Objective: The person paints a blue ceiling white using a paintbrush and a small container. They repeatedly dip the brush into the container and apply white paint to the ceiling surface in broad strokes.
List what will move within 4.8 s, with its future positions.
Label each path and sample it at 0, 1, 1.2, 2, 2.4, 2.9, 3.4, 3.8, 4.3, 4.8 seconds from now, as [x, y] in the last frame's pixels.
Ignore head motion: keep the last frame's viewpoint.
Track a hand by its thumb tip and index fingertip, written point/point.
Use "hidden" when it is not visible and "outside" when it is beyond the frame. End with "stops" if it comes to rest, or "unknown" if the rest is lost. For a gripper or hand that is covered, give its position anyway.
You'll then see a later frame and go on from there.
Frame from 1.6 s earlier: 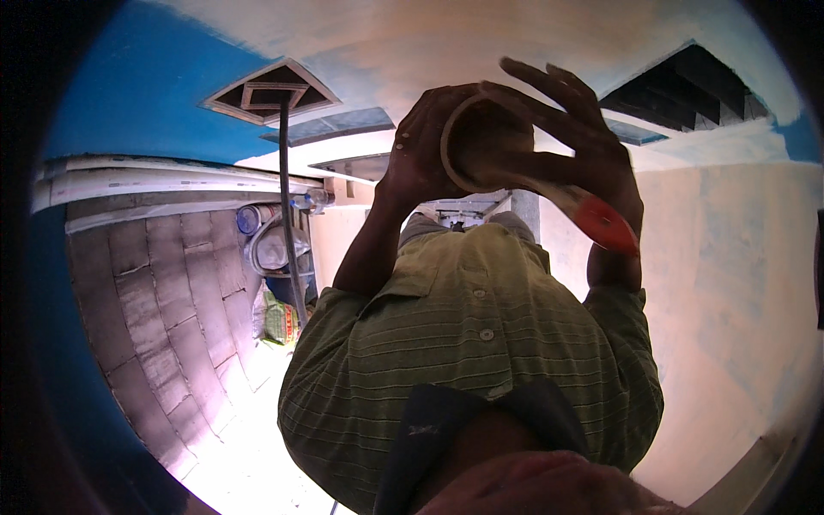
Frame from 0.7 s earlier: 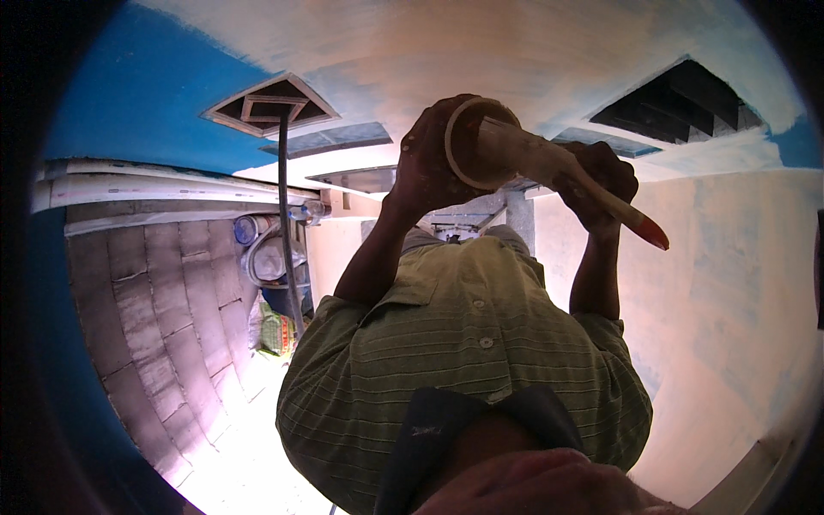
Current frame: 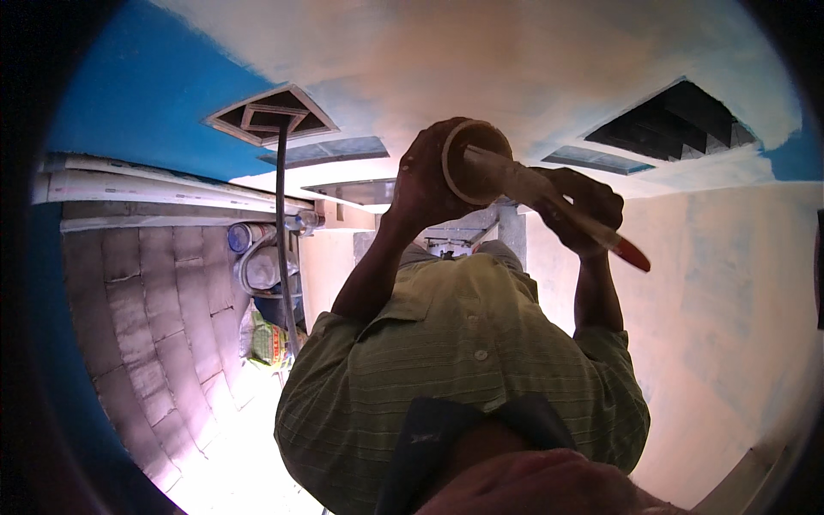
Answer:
small paint container: [474, 162] [484, 163] [483, 158] [474, 156] [469, 155] [316, 94] [146, 78] [142, 87] [137, 95] [130, 106]
paintbrush with red-tipped handle: [534, 191] [572, 192] [578, 186] [542, 180] [552, 172] [616, 130] [761, 126] hidden hidden hidden
left hand: [492, 193]/[471, 126] [512, 197]/[491, 132] [509, 192]/[497, 130] [505, 189]/[487, 123] [500, 185]/[477, 120] [335, 120]/[283, 89] [121, 85]/[121, 69] [112, 95]/[115, 80] [107, 104]/[110, 92] [102, 111]/[106, 97]
right hand: [535, 198]/[552, 185] [554, 204]/[569, 194] [555, 199]/[569, 191] [536, 183]/[550, 180] [554, 168]/[569, 180] [635, 140]/[627, 118] [771, 148]/[773, 133] unknown

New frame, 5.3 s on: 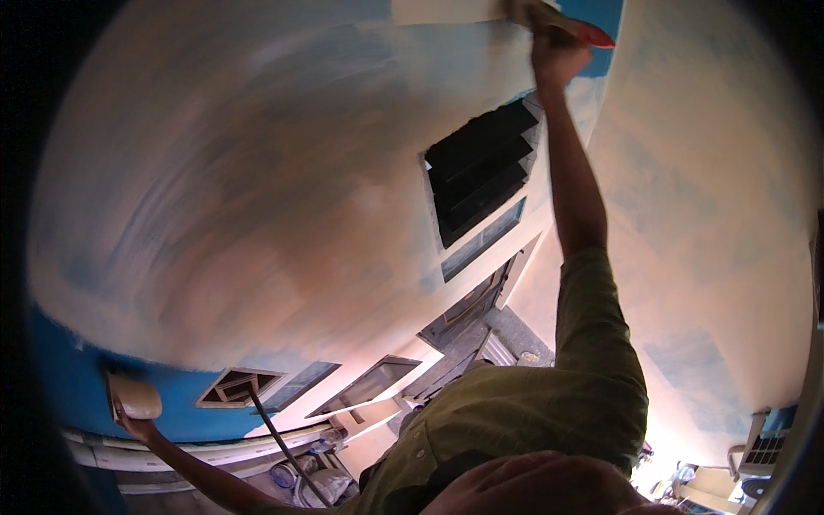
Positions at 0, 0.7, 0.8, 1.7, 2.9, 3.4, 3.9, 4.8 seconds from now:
paintbrush with red-tipped handle: [551, 18] [574, 13] [566, 5] hidden outside outside outside [534, 28]
right hand: [534, 20]/[542, 28] [559, 13]/[571, 23] [550, 10]/[564, 20] outside outside outside outside [540, 34]/[534, 26]

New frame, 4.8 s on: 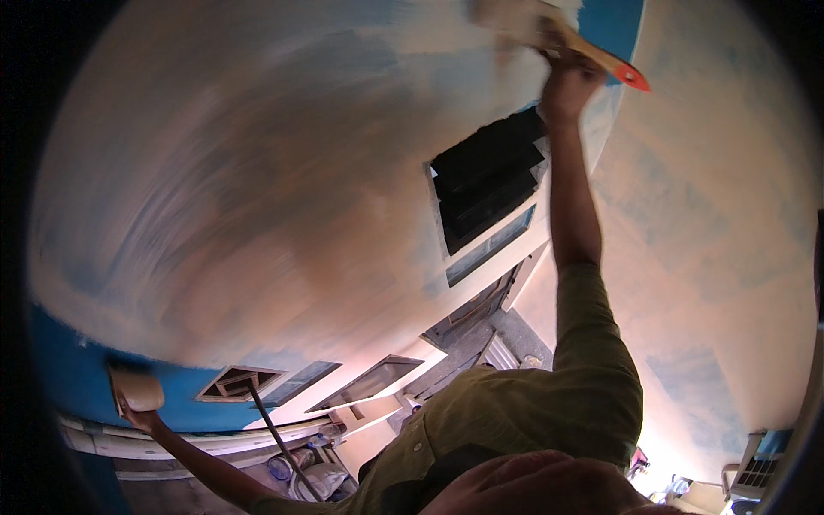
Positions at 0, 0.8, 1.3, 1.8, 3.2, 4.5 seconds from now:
paintbrush with red-tipped handle: [556, 35] [560, 32] [624, 41] [602, 15] outside hidden
left hand: [121, 400]/[116, 388] [121, 406]/[117, 393] [128, 415]/[124, 401] [124, 410]/[121, 396] stops
right hand: [563, 41]/[556, 33] [541, 39]/[530, 30] [624, 41]/[630, 34] [596, 19]/[595, 11] outside unknown

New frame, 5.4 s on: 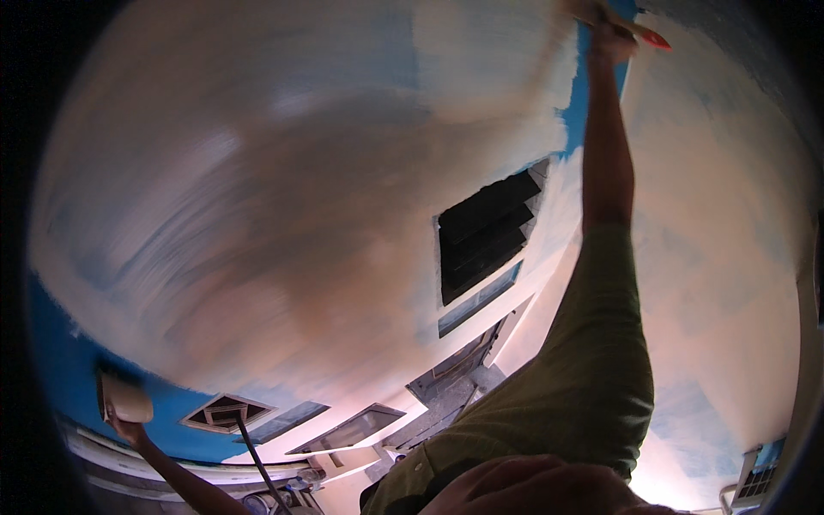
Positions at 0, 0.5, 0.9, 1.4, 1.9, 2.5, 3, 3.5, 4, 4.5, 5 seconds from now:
paintbrush with red-tipped handle: [610, 21] [605, 17] [600, 14] [595, 11] outside outside outside [560, 17] [448, 138] [575, 118] [576, 109]
right hand: [605, 10]/[603, 16] outside outside outside/[588, 18] outside outside outside [548, 19]/[562, 27] [441, 145]/[447, 132] [576, 123]/[577, 119] [574, 108]/[577, 105]

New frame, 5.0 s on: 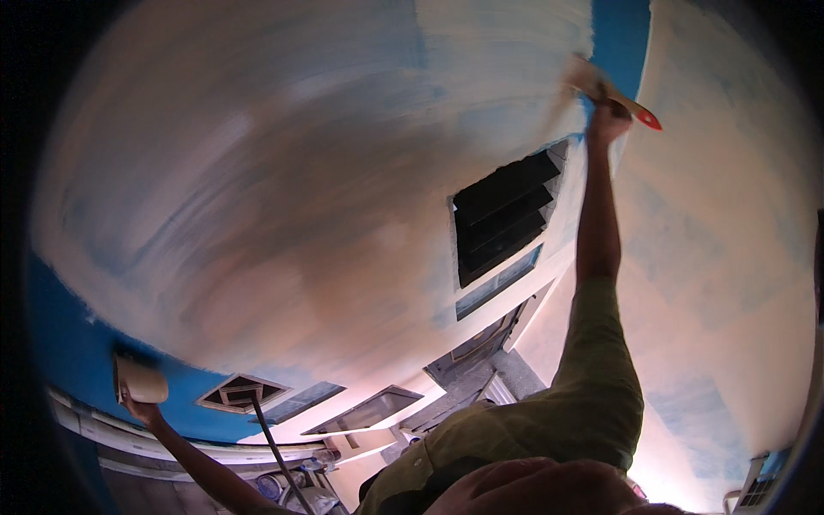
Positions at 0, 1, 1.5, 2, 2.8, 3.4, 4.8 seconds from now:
paintbrush with red-tipped handle: [605, 91] [574, 12] [634, 50] outside outside outside [476, 241]
right hand: [603, 90]/[606, 87] [574, 18]/[579, 15] [627, 37]/[632, 45] outside outside outside [482, 244]/[479, 231]

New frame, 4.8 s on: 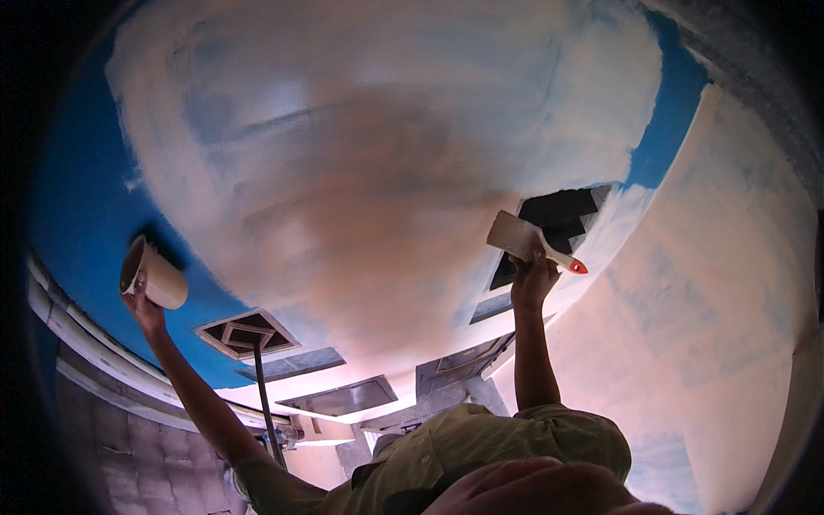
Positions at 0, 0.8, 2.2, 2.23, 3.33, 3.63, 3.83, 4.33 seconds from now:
small paint container: [154, 276] [206, 279] hidden hidden hidden hidden hidden hidden
paintbrush with red-tipped handle: [533, 243] [573, 262] [465, 341] [466, 341] [475, 342] [474, 339] [471, 334] [482, 310]
left hand: [139, 276]/[131, 267] [196, 302]/[169, 272] unknown
right hand: [539, 246]/[536, 236] [584, 263]/[582, 255] [432, 342]/[433, 287] [431, 339]/[429, 283] [464, 334]/[463, 314] [468, 330]/[471, 310] [469, 328]/[472, 309] [480, 316]/[486, 299]

